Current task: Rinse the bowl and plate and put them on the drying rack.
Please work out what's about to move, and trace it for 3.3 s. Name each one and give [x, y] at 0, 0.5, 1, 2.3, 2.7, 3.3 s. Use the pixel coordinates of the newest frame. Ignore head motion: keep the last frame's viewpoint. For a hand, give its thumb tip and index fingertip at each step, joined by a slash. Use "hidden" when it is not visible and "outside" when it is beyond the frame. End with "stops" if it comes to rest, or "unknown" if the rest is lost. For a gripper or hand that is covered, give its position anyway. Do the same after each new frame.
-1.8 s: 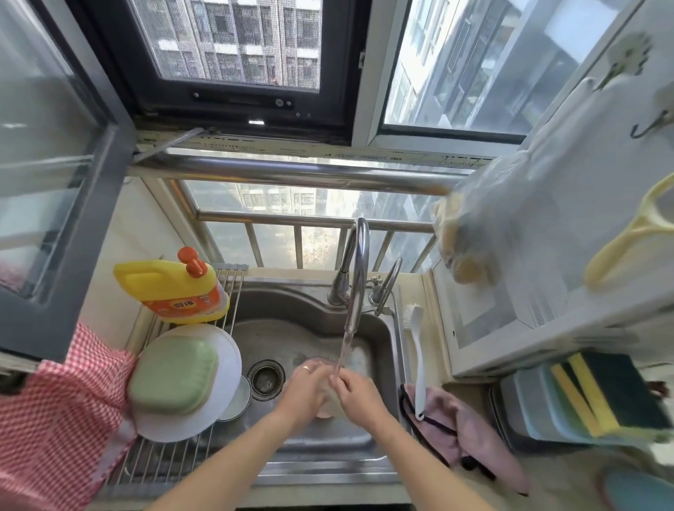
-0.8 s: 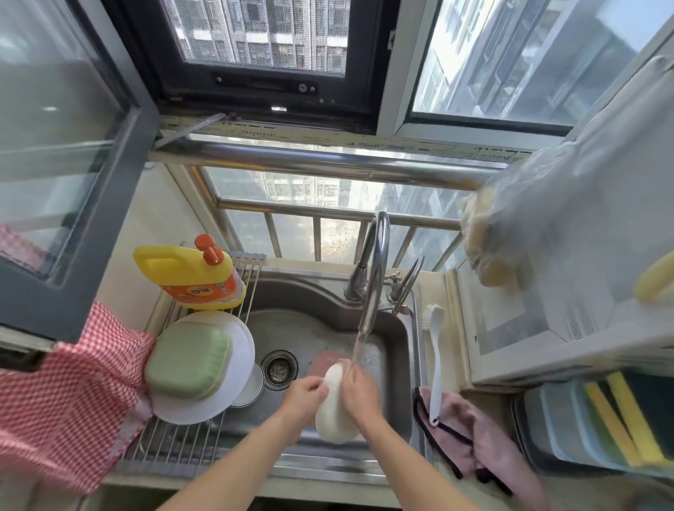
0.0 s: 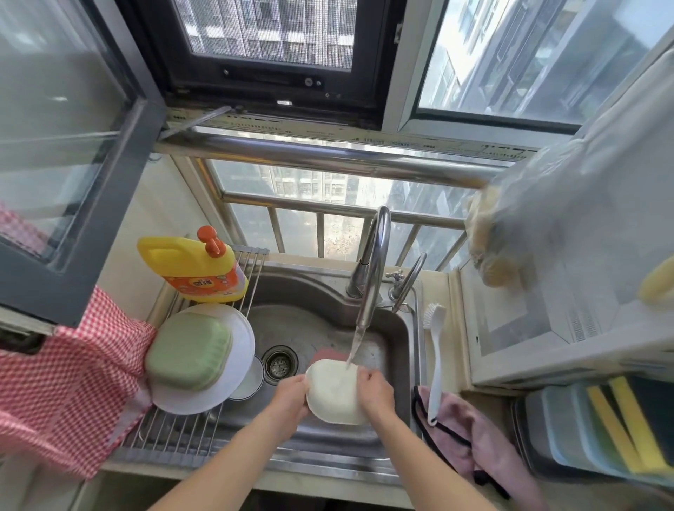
cream square dish: [337, 392] [339, 380] [333, 385] [314, 417] [259, 380] [205, 346]
left hand: [310, 394]/[320, 391] [326, 378]/[326, 382] [322, 383]/[322, 389] unknown
right hand: [365, 367]/[364, 376] [372, 362]/[368, 363] [350, 368]/[354, 364] [336, 418]/[335, 418] [290, 391]/[284, 387] [229, 366]/[223, 338]

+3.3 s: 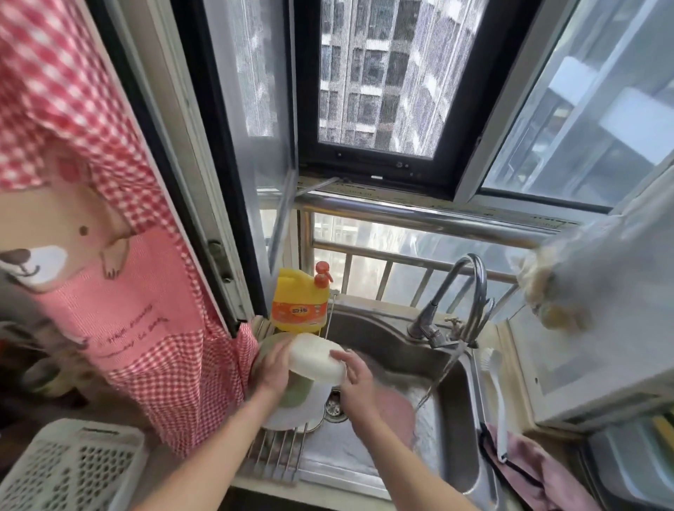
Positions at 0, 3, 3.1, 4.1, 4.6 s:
cream square dish: [315, 359] [284, 367] stops
pink square dish: [392, 416] [410, 403] [417, 404] [413, 401] [411, 406]
left hand: [292, 345]/[301, 340] [394, 417]/[404, 382] [398, 419]/[409, 382] [398, 417]/[406, 380] [397, 421]/[399, 381]

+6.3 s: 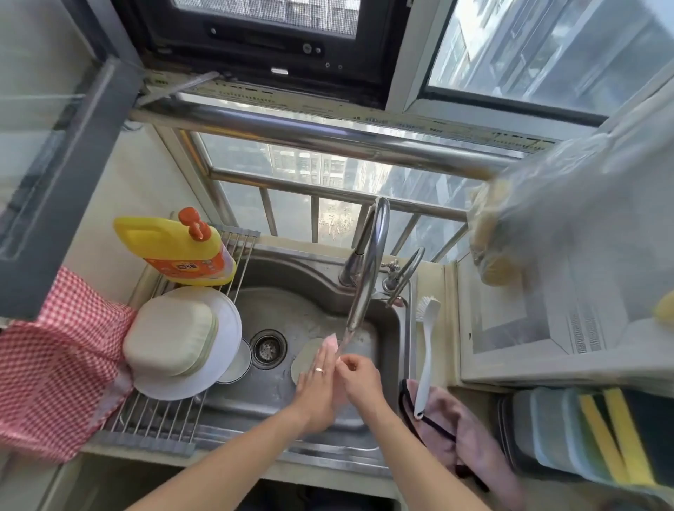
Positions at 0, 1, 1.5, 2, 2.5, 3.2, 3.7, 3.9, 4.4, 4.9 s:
pink square dish: [335, 373] [312, 383] [325, 385] [323, 369] [316, 395] [277, 375] [170, 333] stops
left hand: [332, 402]/[329, 342] [318, 375]/[315, 387] [320, 377]/[325, 379] [311, 363]/[319, 364] [295, 386]/[302, 387] [255, 370]/[251, 339] [185, 349]/[165, 311] [178, 358]/[176, 318] [267, 398]/[280, 394] [310, 391]/[314, 393]
right hand: [336, 360]/[334, 367] [321, 363]/[327, 346] unknown

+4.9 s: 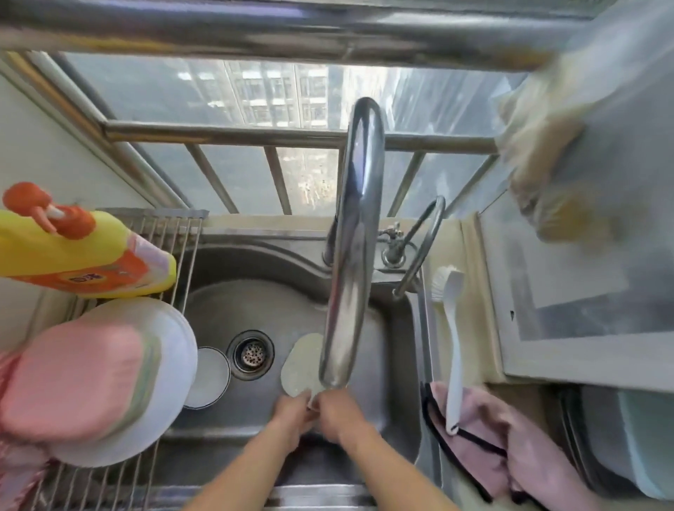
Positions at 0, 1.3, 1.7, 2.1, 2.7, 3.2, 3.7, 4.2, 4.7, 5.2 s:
cream square dish: [311, 368] [335, 400] [329, 392] [337, 393] [331, 377] [310, 384] [336, 383] [328, 382] [323, 408] [303, 434]
left hand: [309, 400]/[314, 403] [296, 409]/[289, 410] [289, 420]/[305, 357] [297, 431]/[316, 363] [292, 421]/[305, 349] [291, 363]/[303, 374] [322, 361]/[315, 355] [331, 386]/[330, 381] [299, 402]/[307, 410] [275, 440]/[281, 443]
right hand: [320, 412]/[318, 409] [314, 412]/[291, 407] [320, 394]/[295, 373] [330, 380]/[317, 361] [320, 409]/[304, 407] [327, 394]/[323, 404] [341, 394]/[348, 409] [332, 382]/[340, 394] [336, 350]/[330, 369] [335, 404]/[340, 415]

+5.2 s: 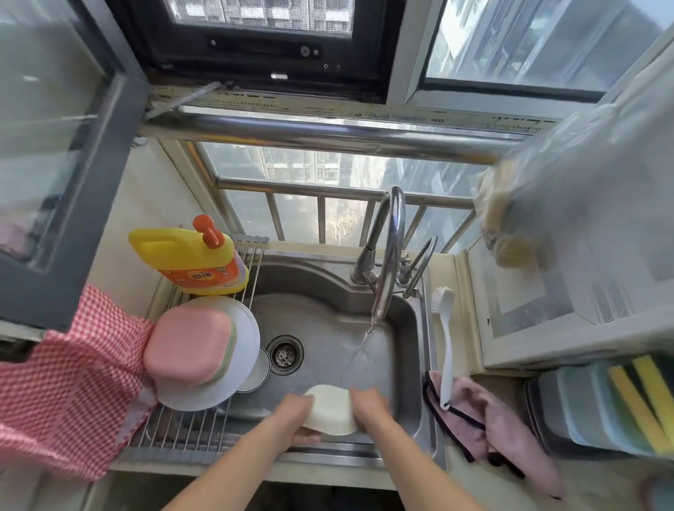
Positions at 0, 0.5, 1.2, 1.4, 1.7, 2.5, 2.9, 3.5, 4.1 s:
cream square dish: [330, 410] [258, 354] [193, 340] [187, 344] stops
small round white bowl: [257, 372] [257, 372] [257, 372] [257, 372] [257, 372] [342, 372] [348, 360] [345, 344] [364, 363]
left hand: [312, 405]/[316, 410] [245, 378]/[214, 346] [229, 378]/[236, 352] [266, 399]/[278, 382] [269, 390]/[268, 381] [322, 388]/[329, 367] [326, 370]/[336, 350] [329, 347]/[338, 350] [355, 333]/[360, 352]
right hand: [355, 389]/[357, 400] [267, 357]/[283, 333] [251, 355]/[254, 347] [296, 384]/[288, 385] [310, 391]/[302, 396] [340, 376]/[334, 367] [330, 377]/[329, 365] [350, 372]/[341, 366] [359, 339]/[366, 359]

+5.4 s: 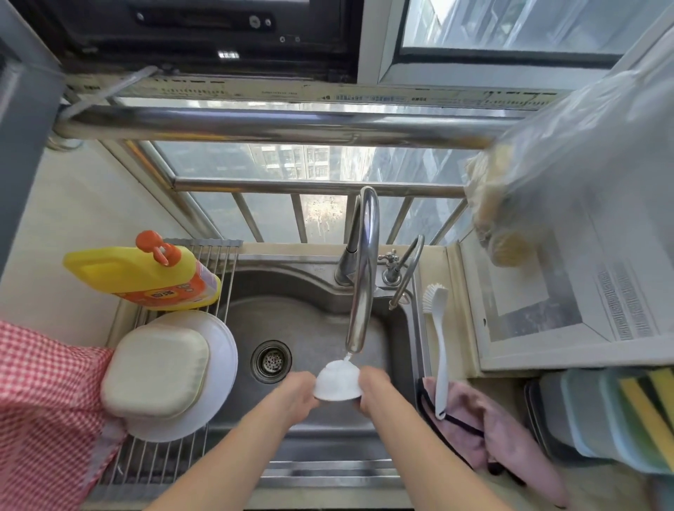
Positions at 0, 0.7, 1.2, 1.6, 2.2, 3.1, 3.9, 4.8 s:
small round white bowl: [338, 381] [305, 409] [305, 410] [297, 412] [178, 359] [135, 367] [143, 371] [143, 371]
left hand: [316, 386]/[326, 385] [302, 405]/[312, 415] [303, 412]/[297, 399] [292, 410]/[286, 405] [155, 358]/[150, 343] [136, 365]/[141, 355] [313, 354]/[325, 355] [292, 372]/[306, 369]
right hand: [360, 374]/[351, 374] [306, 400]/[315, 400] [325, 372]/[315, 386] [297, 382]/[306, 394] [172, 346]/[202, 344] [266, 368]/[262, 384] [367, 320]/[360, 323] [352, 391]/[347, 399]

